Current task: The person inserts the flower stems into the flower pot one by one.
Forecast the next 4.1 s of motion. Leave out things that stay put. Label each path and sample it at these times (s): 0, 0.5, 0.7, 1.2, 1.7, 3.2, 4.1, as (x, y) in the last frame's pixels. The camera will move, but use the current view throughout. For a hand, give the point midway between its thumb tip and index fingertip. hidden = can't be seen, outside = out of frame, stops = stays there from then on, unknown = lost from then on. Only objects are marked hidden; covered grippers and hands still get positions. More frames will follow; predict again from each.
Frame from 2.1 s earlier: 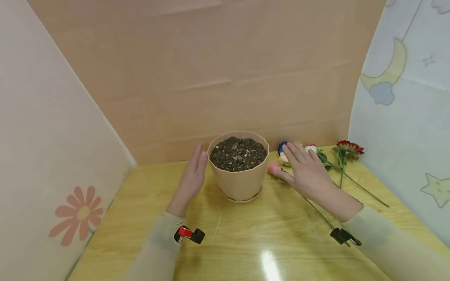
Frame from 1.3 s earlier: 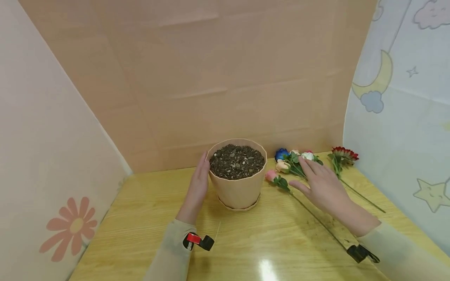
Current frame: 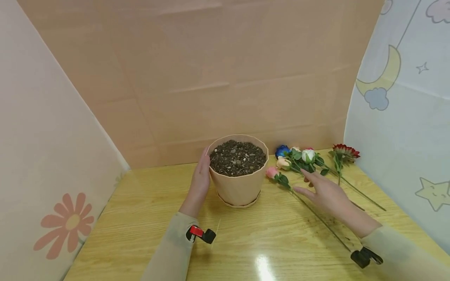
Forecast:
light pink rose: (290, 189) (290, 189) (290, 189) (290, 189) (290, 189) (284, 115) (252, 84)
right hand: (304, 181) (305, 188) (306, 192) (307, 200) (307, 204) (293, 135) (251, 109)

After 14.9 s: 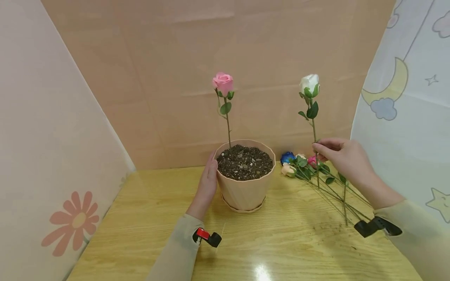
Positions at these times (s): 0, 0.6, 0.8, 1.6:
white rose: (313, 120) (297, 91) (292, 84) (259, 92)
right hand: (319, 145) (298, 120) (291, 113) (258, 118)

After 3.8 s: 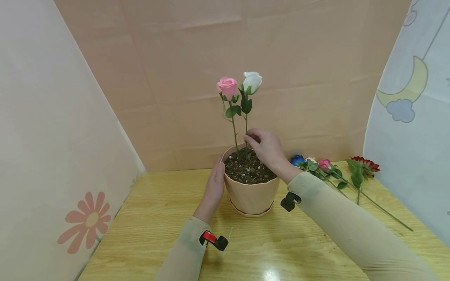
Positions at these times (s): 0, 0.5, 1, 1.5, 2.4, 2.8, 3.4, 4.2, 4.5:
right hand: (248, 138) (248, 142) (247, 143) (248, 142) (247, 138) (251, 134) (279, 133) (319, 148) (324, 157)

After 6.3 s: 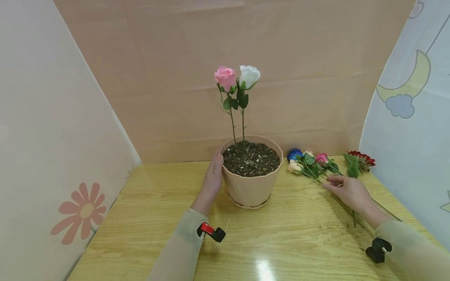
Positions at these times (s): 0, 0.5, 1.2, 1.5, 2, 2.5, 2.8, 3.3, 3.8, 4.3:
blue rose: (307, 167) (307, 167) (307, 167) (306, 167) (308, 161) (303, 144) (302, 133) (305, 112) (312, 92) (308, 71)
right hand: (330, 184) (329, 188) (329, 190) (331, 188) (331, 181) (326, 167) (322, 160) (315, 145) (310, 129) (303, 109)

